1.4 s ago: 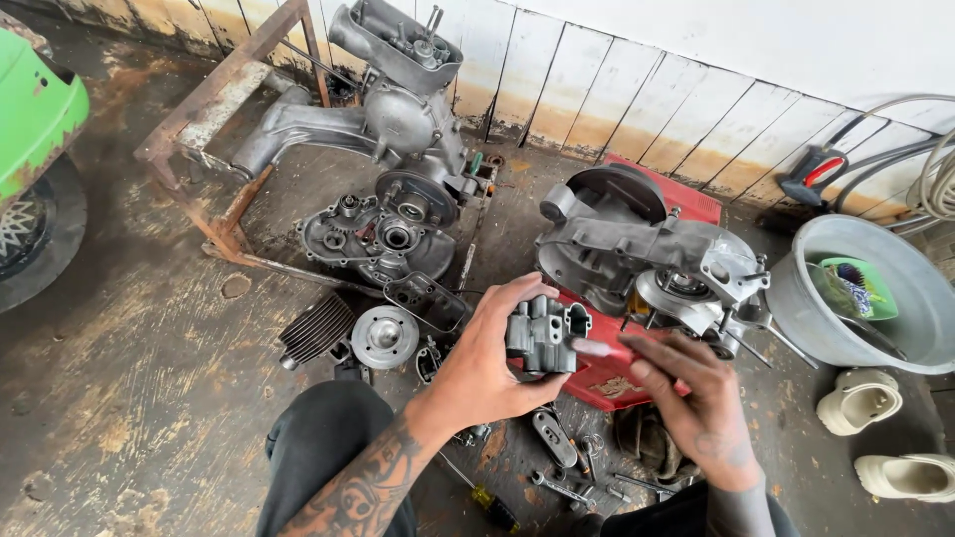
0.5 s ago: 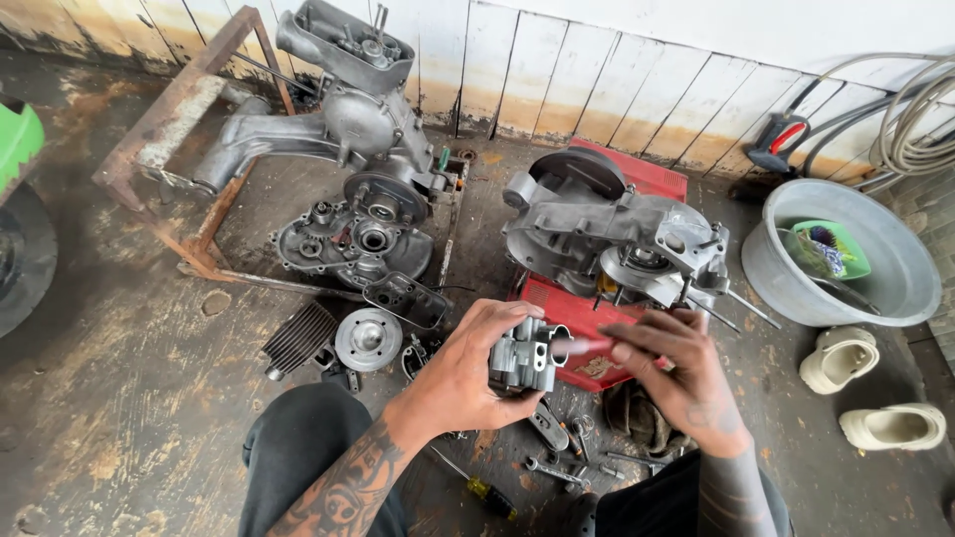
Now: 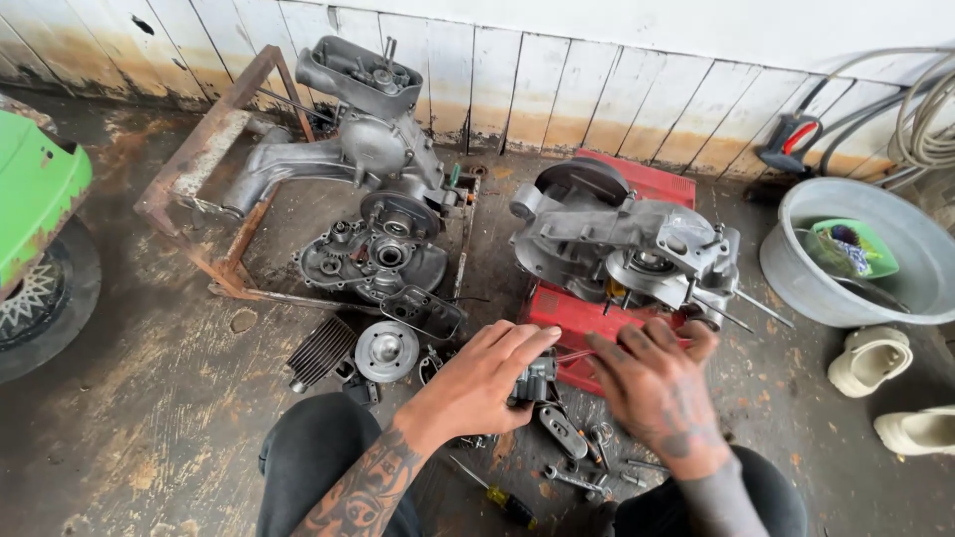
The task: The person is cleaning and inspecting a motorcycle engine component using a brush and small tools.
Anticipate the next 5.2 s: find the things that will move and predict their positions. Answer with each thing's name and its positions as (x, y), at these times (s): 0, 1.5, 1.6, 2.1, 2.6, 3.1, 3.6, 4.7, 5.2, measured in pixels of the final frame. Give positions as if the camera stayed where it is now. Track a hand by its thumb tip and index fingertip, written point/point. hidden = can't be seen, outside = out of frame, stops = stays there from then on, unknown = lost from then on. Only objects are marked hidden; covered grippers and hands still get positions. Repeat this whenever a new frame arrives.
grey metal carburetor body: (534, 376) (510, 407) (513, 409) (494, 367) (507, 375) (511, 365) (510, 361) (501, 352) (466, 348)
red-pink toothbrush: (585, 354) (554, 347) (551, 343) (574, 341) (577, 336) (595, 334) (606, 339) (560, 341) (547, 353)
left hand: (527, 406)/(554, 329) (542, 441)/(479, 430) (542, 442)/(480, 430) (515, 410)/(442, 363) (515, 413)/(509, 375) (501, 400)/(504, 366) (496, 391)/(491, 358) (503, 386)/(487, 333) (438, 339)/(454, 297)
right hand: (591, 359)/(591, 335) (550, 348)/(531, 349) (543, 357)/(526, 350) (546, 359)/(574, 347) (556, 356)/(579, 344) (567, 366)/(594, 357) (566, 374)/(603, 366) (547, 348)/(567, 347) (542, 354)/(536, 382)

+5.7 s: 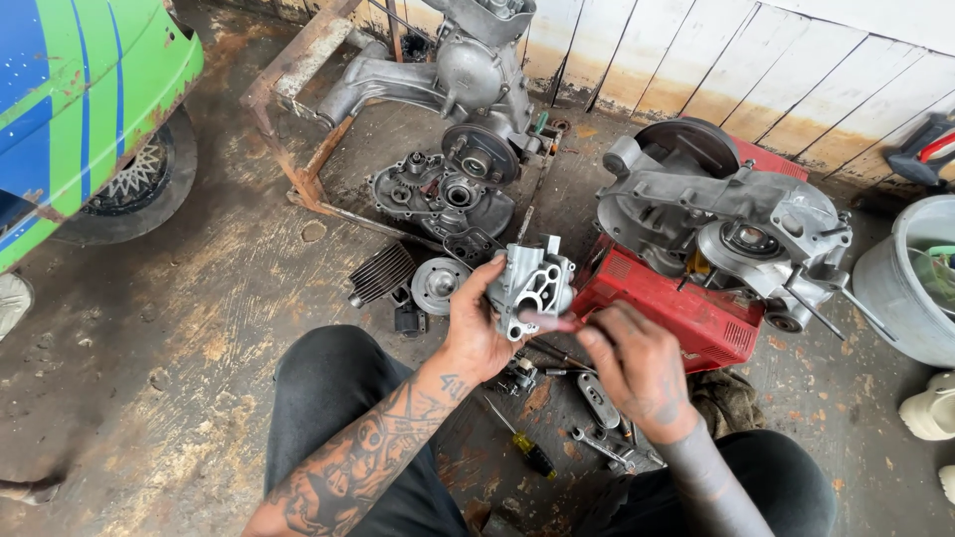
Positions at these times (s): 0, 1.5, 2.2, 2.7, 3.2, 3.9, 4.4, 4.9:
grey metal carburetor body: (531, 289) (528, 296) (581, 316) (604, 330) (645, 395) (660, 437) (656, 366) (711, 368)
red-pink toothbrush: (575, 325) (620, 299) (585, 358) (619, 336) (664, 396) (680, 429) (686, 361) (728, 367)
left hand: (499, 252)/(540, 261) (502, 253)/(541, 269) (599, 323)/(564, 259) outside/(487, 524) unknown
right hand: (581, 330)/(586, 334) (631, 303)/(638, 312) (611, 314)/(582, 311) (652, 306)/(600, 328) (699, 366)/(650, 384) (737, 444)/(676, 431) (702, 376)/(652, 362) (764, 373)/(708, 351)

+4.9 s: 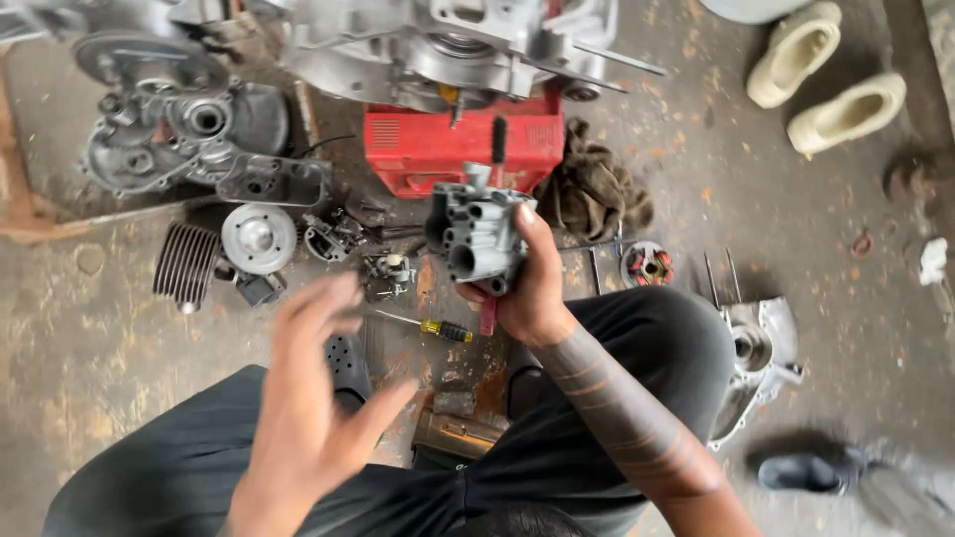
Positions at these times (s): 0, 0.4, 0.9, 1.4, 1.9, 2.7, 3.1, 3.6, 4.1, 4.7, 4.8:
grey metal carburetor body: (477, 234) (403, 261) (334, 294) (216, 301) (252, 303) (238, 318) (226, 365) (172, 382) (177, 403) (137, 411) (152, 384)
red-pink toothbrush: (492, 224) (448, 245) (394, 279) (310, 351) (327, 285) (331, 338) (347, 346) (322, 367) (349, 369) (391, 368) (403, 364)
left hand: (416, 393)/(355, 298) (431, 301)/(388, 211) (259, 269)/(320, 239) (137, 282)/(206, 236) (187, 268)/(247, 236) (243, 348)/(255, 259) (235, 409)/(253, 301) (149, 414)/(184, 308) (156, 444)/(201, 335) (137, 433)/(146, 342) (171, 392)/(143, 322)
right hand: (523, 213)/(471, 214) (417, 268)/(443, 207) (404, 280)/(387, 276) (314, 365)/(306, 343) (335, 309)/(329, 300) (329, 347)/(355, 341) (339, 364)/(355, 359) (332, 382)/(314, 361) (352, 378)/(347, 386) (392, 384)/(376, 368) (413, 388)/(393, 363)

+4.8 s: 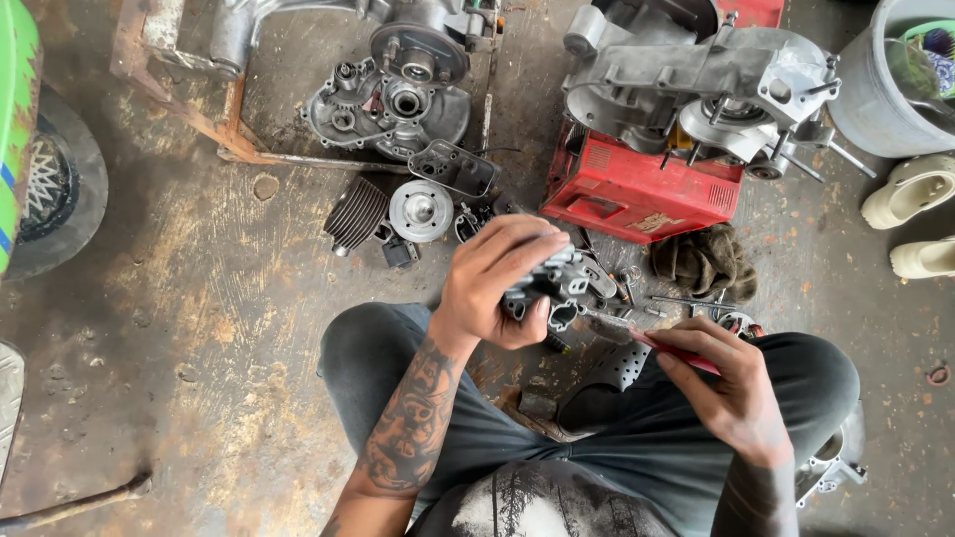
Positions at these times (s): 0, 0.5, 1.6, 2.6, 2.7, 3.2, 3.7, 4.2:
grey metal carburetor body: (548, 288) (581, 294) (587, 310) (576, 302) (575, 300) (500, 235) (555, 290) (580, 307)
red-pink toothbrush: (654, 342) (655, 342) (664, 325) (674, 288) (657, 304) (681, 315) (635, 355) (627, 349)
left hand: (556, 298)/(567, 241) (587, 301)/(607, 249) (594, 330)/(613, 275) (590, 323)/(599, 269) (589, 322)/(598, 268) (480, 209)/(491, 185) (524, 249)/(559, 250) (554, 269)/(585, 263)
right hand: (656, 364)/(645, 339) (629, 347)/(616, 318) (678, 332)/(667, 308) (678, 301)/(670, 286) (669, 303)/(659, 289) (691, 309)/(674, 303) (631, 357)/(621, 352) (647, 346)/(645, 336)

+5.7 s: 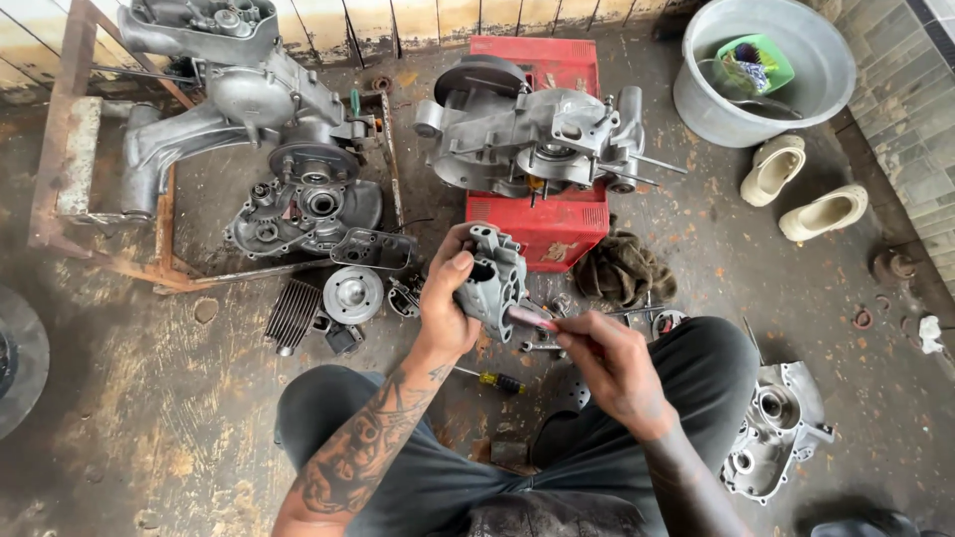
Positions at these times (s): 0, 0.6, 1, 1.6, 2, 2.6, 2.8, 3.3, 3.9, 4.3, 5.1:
grey metal carburetor body: (491, 279) (494, 348) (484, 332) (447, 313) (469, 310) (481, 311) (461, 299) (512, 348) (550, 346) (554, 318) (478, 264)
red-pink toothbrush: (554, 327) (553, 366) (530, 357) (568, 363) (545, 349) (517, 351) (543, 344) (557, 344) (547, 397) (584, 317) (567, 320)
left hand: (471, 258)/(490, 226) (512, 381)/(525, 308) (489, 370)/(512, 298) (438, 324)/(468, 279) (480, 319)/(494, 283) (485, 321)/(504, 289) (463, 306)/(483, 273) (516, 360)/(550, 306) (555, 386)/(584, 306) (532, 330)/(559, 267) (494, 291)/(475, 240)
right hand: (560, 340)/(554, 329) (545, 351)/(555, 377) (528, 361)/(522, 357) (579, 381)/(565, 368) (554, 361)/(542, 334) (530, 368)/(518, 340) (556, 357)/(550, 339) (567, 329)/(535, 320) (581, 359)/(542, 339) (559, 369)/(575, 276) (566, 335)/(551, 297)

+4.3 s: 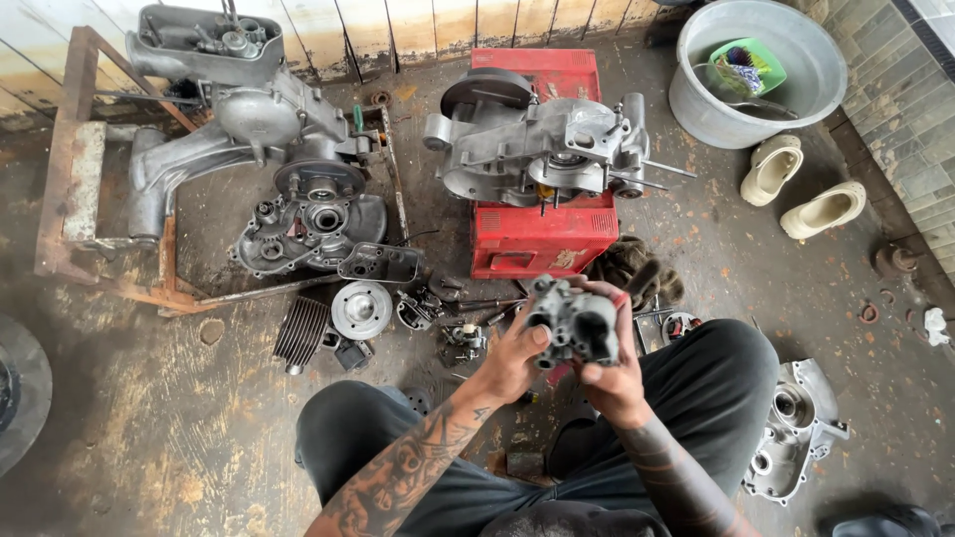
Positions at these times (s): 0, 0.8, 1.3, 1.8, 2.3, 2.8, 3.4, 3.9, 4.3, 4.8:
grey metal carburetor body: (573, 324) (495, 273) (499, 284) (441, 256) (489, 278) (516, 288) (483, 288) (484, 285) (479, 276) (488, 271)
red-pink toothbrush: (604, 321) (586, 325) (553, 320) (566, 344) (547, 323) (566, 310) (554, 330) (539, 321) (542, 341) (553, 344)
left hand: (553, 336)/(573, 272) (514, 300)/(491, 249) (538, 300)/(494, 251) (469, 272)/(431, 229) (538, 287)/(489, 250) (559, 303)/(516, 265) (481, 270)/(473, 259) (443, 263)/(461, 257) (449, 261)/(456, 251) (441, 247)/(472, 242)
right hand: (583, 374)/(591, 280) (585, 340)/(568, 302) (553, 343)/(545, 308) (576, 366)/(562, 339) (555, 337)/(547, 320) (567, 318)/(559, 307) (574, 340)/(566, 335) (552, 337)/(541, 327) (555, 352)/(546, 344) (565, 357)/(557, 349)

